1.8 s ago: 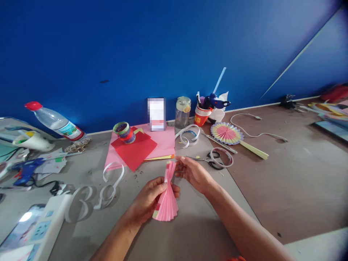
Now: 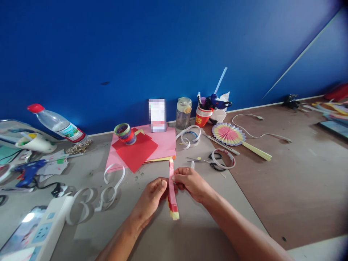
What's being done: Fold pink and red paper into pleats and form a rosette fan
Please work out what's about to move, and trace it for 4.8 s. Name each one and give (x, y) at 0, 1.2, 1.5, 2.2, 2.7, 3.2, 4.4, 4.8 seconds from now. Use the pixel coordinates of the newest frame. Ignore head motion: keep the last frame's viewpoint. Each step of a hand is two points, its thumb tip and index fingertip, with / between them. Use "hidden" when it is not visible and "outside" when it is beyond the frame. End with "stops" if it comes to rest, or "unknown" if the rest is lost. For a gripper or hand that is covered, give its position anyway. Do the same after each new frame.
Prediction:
pink pleated paper: (172, 189) (168, 197) (167, 197) (177, 204) (176, 203) (174, 202) (178, 210) (167, 215)
left hand: (168, 179)/(177, 186) (169, 190)/(165, 197) (168, 189)/(165, 196) (170, 194)/(170, 197) (168, 194)/(166, 201) (164, 192)/(169, 182) (169, 193)/(168, 193) (170, 190)/(172, 195)
right hand: (172, 179)/(174, 182) (190, 163)/(186, 163) (182, 155)/(175, 152) (173, 157)/(172, 155) (174, 154)/(175, 156) (173, 157)/(172, 158) (182, 146)/(177, 144) (195, 141)/(190, 142)

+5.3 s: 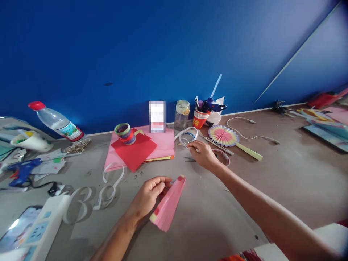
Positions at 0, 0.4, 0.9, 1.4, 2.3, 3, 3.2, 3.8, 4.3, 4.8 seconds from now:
thin thread: hidden hidden (169, 156) (171, 156) (160, 156) hidden hidden hidden (120, 143) (134, 149)
left hand: (166, 183)/(171, 183) (165, 181)/(170, 182) (150, 168)/(152, 170) (151, 169)/(152, 170) (151, 171)/(154, 173) (134, 167)/(139, 167) (133, 166)/(138, 166) (119, 153)/(124, 154) (116, 148)/(117, 150) (132, 147)/(131, 148)
right hand: (191, 148)/(186, 148) (198, 145)/(192, 143) (189, 145)/(185, 147) (193, 143)/(186, 143) (174, 148)/(167, 146) (115, 140)/(118, 134) (118, 142)/(119, 135) (118, 132)/(119, 136) (123, 132)/(122, 136) (136, 147)/(134, 150)

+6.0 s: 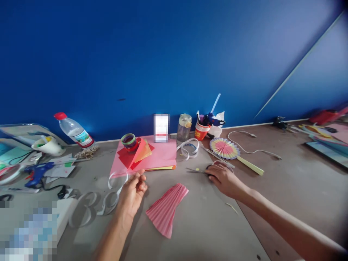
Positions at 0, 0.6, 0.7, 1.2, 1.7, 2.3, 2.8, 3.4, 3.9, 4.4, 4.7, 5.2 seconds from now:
black-handled scissors: (203, 172) (201, 173) (198, 173) (170, 172) (145, 174) (139, 166) (133, 164) (138, 164) (137, 164) (138, 166) (137, 164) (177, 164)
thin white tape roll: (223, 167) (233, 170) stops
right hand: (210, 176)/(205, 174) (218, 177)/(203, 169) (216, 176)/(203, 171) (192, 179)/(180, 171) (158, 179)/(150, 173) (150, 167)/(148, 170) (145, 164)/(146, 168) (150, 165)/(148, 167) (147, 164)/(147, 169) (147, 167)/(145, 169) (143, 166)/(147, 170) (185, 169)/(179, 165)

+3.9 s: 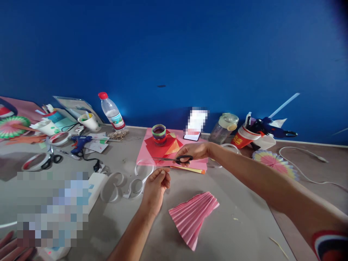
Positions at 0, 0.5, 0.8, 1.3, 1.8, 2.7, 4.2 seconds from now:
pink pleated paper: (194, 217) (194, 217) (194, 217) (194, 217) (194, 217) (194, 217) (205, 213)
black-handled scissors: (173, 159) (173, 162) (172, 159) (215, 171) (237, 190) (248, 190) (248, 190)
left hand: (167, 170)/(169, 171) (166, 170)/(168, 170) (166, 170)/(168, 170) (169, 172)/(170, 170) (179, 174)/(180, 172) (218, 205)/(218, 220) (196, 208)/(207, 199)
right hand: (179, 161)/(177, 165) (179, 165)/(174, 165) (176, 162)/(176, 167) (223, 178)/(213, 170) (247, 199)/(240, 192) (216, 198)/(209, 203) (279, 211)/(274, 213)

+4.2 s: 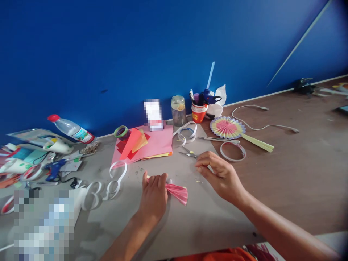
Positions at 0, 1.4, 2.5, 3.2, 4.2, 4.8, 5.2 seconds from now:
pink pleated paper: (169, 188) (170, 199) (172, 194) (166, 193) (165, 190) (166, 194) (167, 193)
left hand: (160, 187)/(167, 177) (160, 195)/(167, 187) (164, 190)/(169, 181) (158, 185)/(166, 180) (163, 198)/(164, 197) (163, 197)/(164, 201) (161, 196)/(164, 200)
right hand: (199, 166)/(196, 169) (169, 184)/(166, 189) (171, 182)/(167, 186) (166, 192)/(166, 191) (168, 187)/(168, 189) (170, 187)/(169, 192) (172, 184)/(170, 187)

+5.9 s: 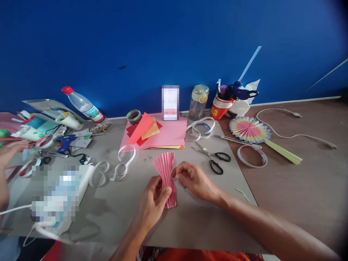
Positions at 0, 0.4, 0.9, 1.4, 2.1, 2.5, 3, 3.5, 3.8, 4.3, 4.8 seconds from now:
pink pleated paper: (167, 180) (164, 178) (160, 180) (166, 184) (176, 180) (183, 178) (185, 179) (183, 171) stops
thin thread: (174, 176) (171, 180) (177, 179) (178, 177) hidden hidden hidden hidden hidden (184, 175) hidden
left hand: (171, 186)/(170, 183) (172, 182)/(171, 187) (168, 181)/(168, 182) (169, 188)/(176, 186) (180, 183)/(186, 183) (188, 182)/(195, 184) (182, 180)/(197, 177) (180, 168)/(186, 170) (185, 173)/(184, 175) (185, 172)/(181, 180) (185, 175)/(181, 174)
right hand: (178, 176)/(177, 177) (176, 179)/(177, 180) (183, 166)/(183, 167) (186, 165)/(183, 161) (190, 163)/(181, 167) (197, 169)/(181, 166) (188, 166)/(179, 167) (182, 164)/(176, 152) (178, 165)/(177, 149) (178, 165)/(177, 151) (180, 164)/(180, 148)

